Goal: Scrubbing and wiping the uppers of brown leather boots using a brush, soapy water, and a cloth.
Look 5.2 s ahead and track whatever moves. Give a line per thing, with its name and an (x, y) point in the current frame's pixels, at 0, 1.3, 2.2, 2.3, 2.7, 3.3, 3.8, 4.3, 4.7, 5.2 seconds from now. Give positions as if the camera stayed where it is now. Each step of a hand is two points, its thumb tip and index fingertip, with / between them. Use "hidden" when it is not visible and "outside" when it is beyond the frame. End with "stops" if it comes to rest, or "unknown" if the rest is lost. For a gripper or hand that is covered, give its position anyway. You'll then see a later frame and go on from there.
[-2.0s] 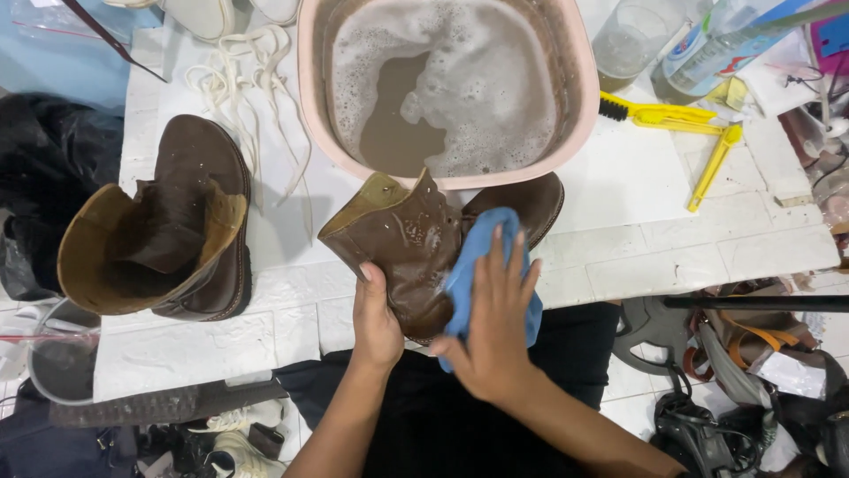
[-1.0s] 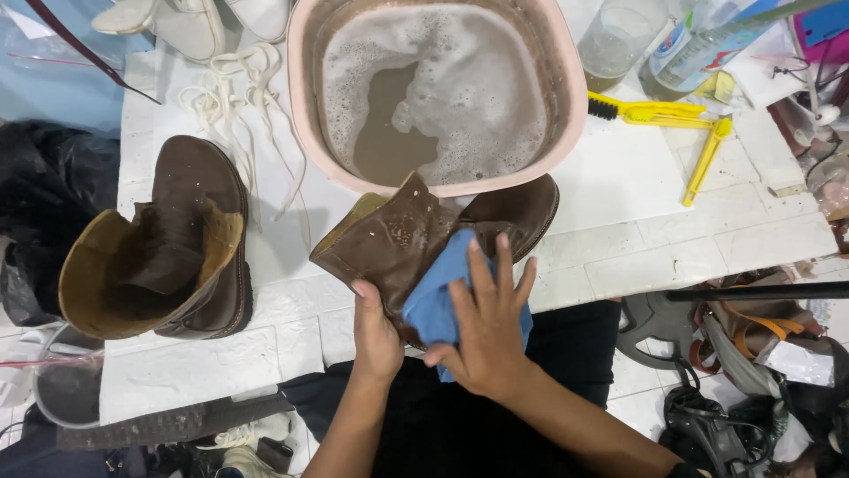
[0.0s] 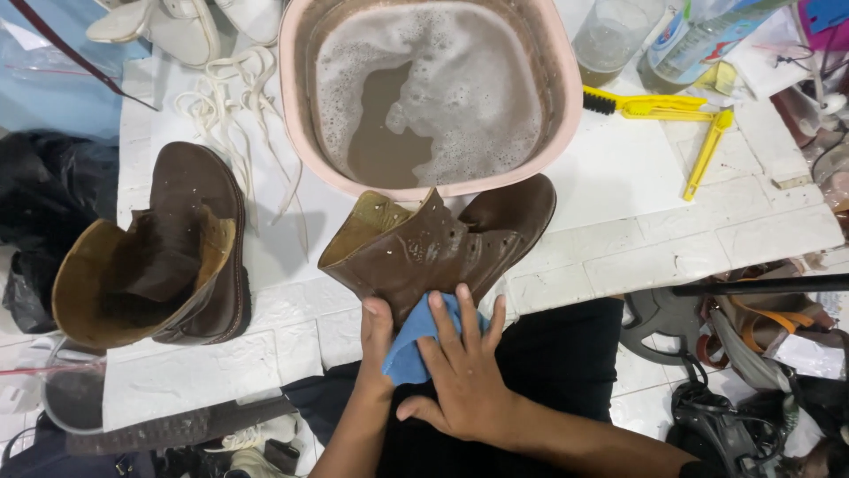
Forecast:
brown leather boot: (431, 252) (461, 260) (460, 265) (459, 266) (469, 262) (465, 260) (471, 242) (445, 284) (450, 306) (494, 261)
blue cloth: (427, 335) (458, 332) (478, 355) (478, 347) (494, 357) (452, 351) (483, 309) (573, 237) (562, 239) (548, 246)
left hand: (370, 297)/(413, 266) (409, 323)/(449, 269) (414, 311)/(364, 251) (429, 307)/(400, 259) (441, 266)/(425, 288) (418, 248)/(412, 252) (465, 281)/(339, 240) (416, 377)/(403, 351) (385, 348)/(403, 327) (433, 287)/(436, 260)
right hand: (403, 410)/(424, 332) (447, 366)/(461, 334) (501, 351)/(505, 317) (495, 337)/(498, 311) (539, 359)/(516, 350) (456, 361)/(451, 360) (457, 354)/(457, 323) (575, 239)/(567, 196) (564, 212)/(565, 186) (555, 238)/(554, 241)

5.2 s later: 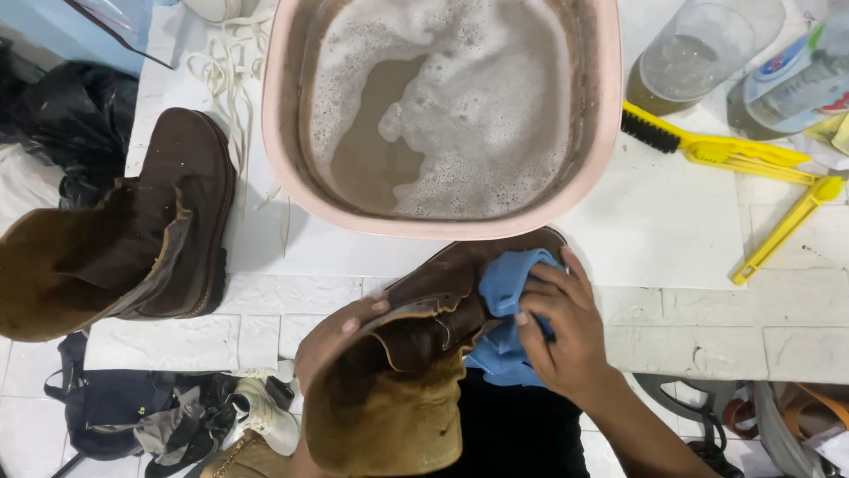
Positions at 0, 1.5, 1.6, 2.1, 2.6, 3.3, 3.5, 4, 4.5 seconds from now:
brown leather boot: (431, 332) (435, 334) (427, 330) (420, 333) (412, 329) (405, 349) (410, 344) (409, 355) (411, 381)
blue cloth: (515, 316) (515, 335) (491, 353) (460, 380) (447, 367) (639, 340) (726, 348) (627, 303) (627, 303)
left hand: (353, 348)/(371, 313) (416, 418)/(385, 425) (416, 404)/(396, 415) (386, 375)/(395, 410) (384, 373)/(392, 391) (302, 462)/(248, 275) (383, 383)/(360, 297) (370, 398)/(341, 413) (378, 379)/(336, 288)
right hand: (525, 309)/(523, 311) (528, 334)/(527, 335) (517, 372)/(514, 371) (475, 410)/(474, 402) (465, 381)/(446, 382) (736, 322)/(764, 318) outside (567, 336)/(580, 312) (559, 342)/(570, 299)

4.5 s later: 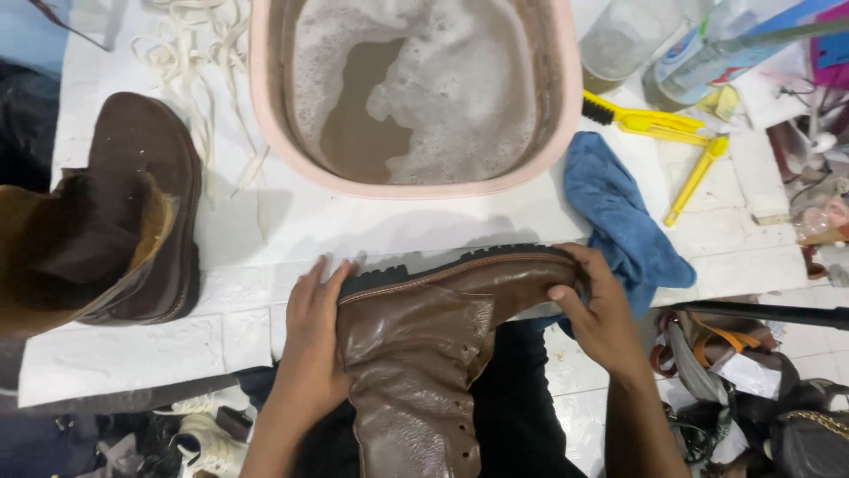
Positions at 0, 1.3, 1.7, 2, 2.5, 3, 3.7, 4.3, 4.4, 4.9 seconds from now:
brown leather boot: (431, 339) (416, 284) (421, 281) (413, 279) (428, 296) (429, 296) (423, 304) (429, 310) stops
green long-handled brush: (793, 35) (834, 2) (847, 18) outside outside (472, 306) (507, 279) (525, 268) (458, 294) (513, 276)
left hand: (393, 347)/(344, 262) (378, 279)/(358, 213) (379, 281)/(359, 209) (388, 279)/(348, 205) (395, 289)/(360, 220) (393, 293)/(359, 237) (396, 297)/(366, 240) (391, 291)/(367, 249) stops
right hand: (555, 283)/(558, 246) outside outside outside outside (516, 298)/(526, 293) (553, 272)/(563, 274) (549, 268)/(562, 259) (511, 290)/(526, 278) (553, 272)/(566, 269)

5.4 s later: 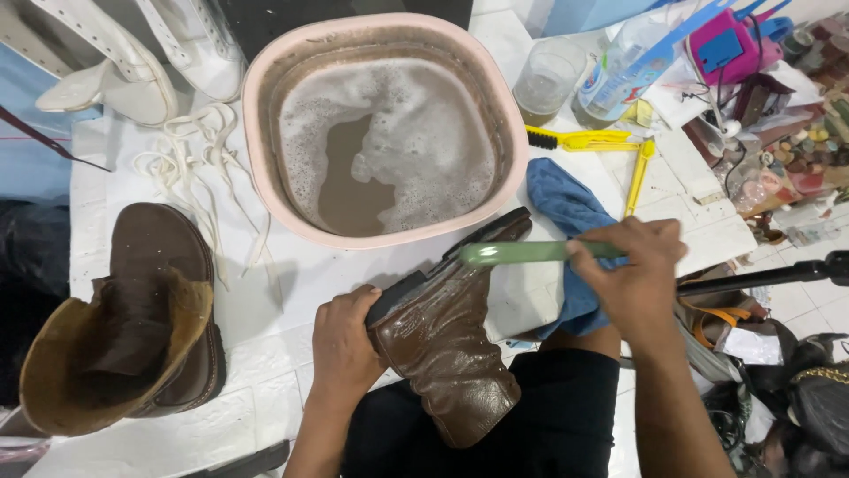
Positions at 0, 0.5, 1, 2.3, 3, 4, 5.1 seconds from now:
brown leather boot: (442, 329) (440, 326) (441, 311) (436, 319) (436, 314) (438, 325) (435, 308)
green long-handled brush: (541, 251) (567, 240) (492, 299) (509, 290) (519, 269) (434, 299) (464, 348)
left hand: (401, 329)/(379, 291) (402, 328)/(375, 285) (398, 327)/(372, 270) (404, 327)/(370, 272) (404, 323)/(369, 265) (402, 321)/(376, 277) (406, 322)/(375, 267)
right hand: (562, 250)/(571, 244) (585, 247)/(591, 248) (536, 287)/(543, 279) (550, 281)/(558, 277) (534, 276)/(540, 272) (460, 278)/(473, 270) (501, 319)/(509, 316)

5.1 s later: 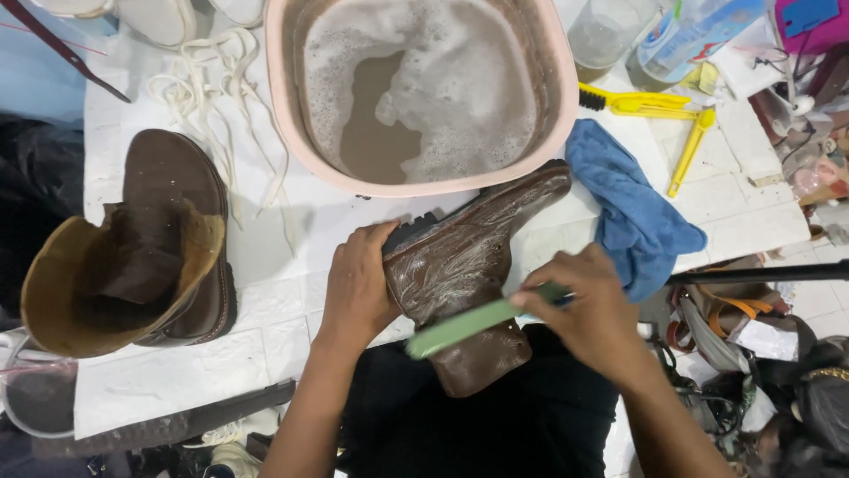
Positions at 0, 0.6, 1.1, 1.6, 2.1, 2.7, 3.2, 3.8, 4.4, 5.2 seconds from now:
green long-handled brush: (486, 316) (498, 336) (499, 326) (503, 322) (500, 344) (513, 324) (505, 282) (508, 251) (506, 232) (518, 225)
right hand: (528, 291)/(538, 288) (525, 313)/(536, 307) (530, 302)/(541, 297) (542, 305)/(550, 299) (533, 323)/(543, 316) (547, 307)/(556, 301) (548, 265)/(558, 260) (545, 239)/(560, 238) (538, 221)/(557, 220) (534, 219)/(549, 221)

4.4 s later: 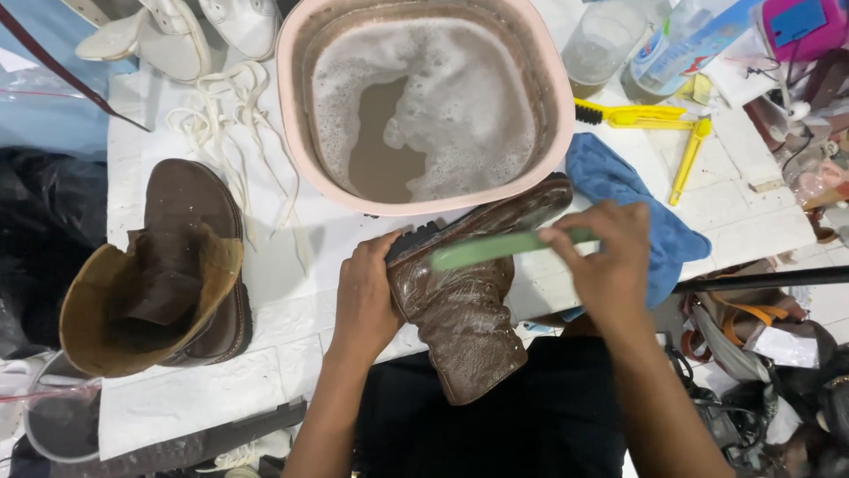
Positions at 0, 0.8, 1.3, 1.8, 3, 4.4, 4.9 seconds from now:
blue cloth: (643, 215) (643, 215) (643, 215) (643, 215) (643, 215) (633, 238) (616, 232)
green long-handled brush: (511, 244) (518, 241) (533, 277) (452, 358) (409, 302) (775, 5) (775, 5)
right hand: (541, 232)/(559, 231) (536, 230)/(551, 232) (550, 267)/(562, 267) (499, 321)/(513, 315) (477, 265)/(501, 259) (602, 187)/(615, 154) (626, 188)/(618, 201)

